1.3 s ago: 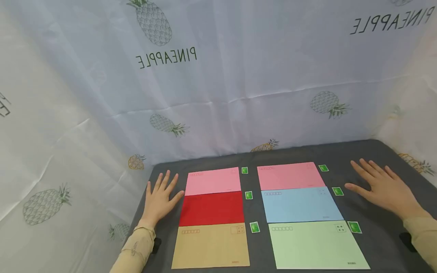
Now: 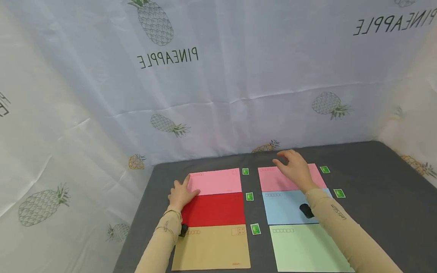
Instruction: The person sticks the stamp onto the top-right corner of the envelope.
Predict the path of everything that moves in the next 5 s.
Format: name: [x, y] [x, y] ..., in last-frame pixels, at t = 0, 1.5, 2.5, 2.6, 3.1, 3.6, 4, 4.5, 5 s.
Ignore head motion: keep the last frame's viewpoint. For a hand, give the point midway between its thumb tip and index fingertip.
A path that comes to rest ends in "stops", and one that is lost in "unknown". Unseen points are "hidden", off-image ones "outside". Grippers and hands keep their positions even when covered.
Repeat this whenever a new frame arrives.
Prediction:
green postage stamp: [245, 171] [245, 171] [243, 173] [243, 172] [243, 170] [233, 170] [229, 172] stops
right hand: [278, 159] [247, 169] [247, 172] [247, 171] [247, 168] [237, 166] [233, 170] stops

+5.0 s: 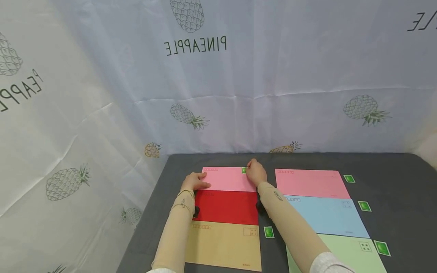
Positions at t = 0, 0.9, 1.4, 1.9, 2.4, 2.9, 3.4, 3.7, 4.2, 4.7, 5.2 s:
left hand: [207, 180] [206, 180] [206, 180] [207, 180] [214, 175] [236, 172] [255, 175] [266, 177] [283, 183] [286, 186] [286, 188]
right hand: [248, 169] [247, 171] [247, 173] [246, 172] [247, 165] [258, 162] [285, 166] [301, 168] [329, 170] [353, 175] [359, 179]

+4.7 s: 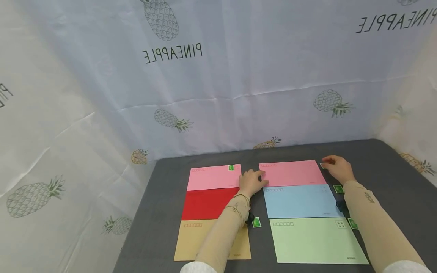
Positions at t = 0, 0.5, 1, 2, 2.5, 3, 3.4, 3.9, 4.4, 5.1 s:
green postage stamp: [324, 165] [324, 165] [324, 165] [324, 165] [324, 166] [323, 161] [313, 159] [306, 161] stops
right hand: [326, 163] [332, 167] [331, 167] [332, 166] [332, 166] [329, 160] [321, 156] [313, 159] stops

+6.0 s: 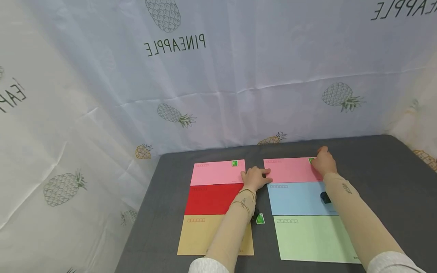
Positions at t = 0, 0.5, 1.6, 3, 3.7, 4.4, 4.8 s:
left hand: [272, 175] [272, 176] [273, 175] [255, 174] [238, 186] [216, 194] [201, 199]
right hand: [320, 157] [318, 162] [316, 161] [300, 156] [274, 168] [258, 182] [256, 183]

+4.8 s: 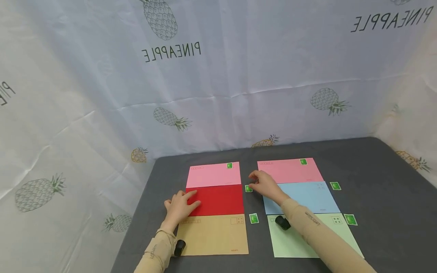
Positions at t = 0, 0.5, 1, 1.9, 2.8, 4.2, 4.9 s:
green postage stamp: [249, 188] [249, 188] [248, 188] [248, 188] [249, 188] [233, 188] [231, 189]
right hand: [250, 183] [249, 186] [249, 188] [251, 189] [251, 188] [234, 186] [232, 188]

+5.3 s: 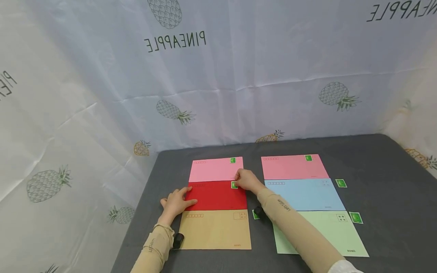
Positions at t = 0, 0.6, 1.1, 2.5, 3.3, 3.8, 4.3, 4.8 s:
left hand: [192, 197] [192, 197] [192, 197] [205, 191] [243, 187] [270, 190] [279, 197] [278, 200]
right hand: [235, 184] [236, 185] [234, 187] [248, 182] [282, 184] [298, 183] [317, 182] [342, 180]

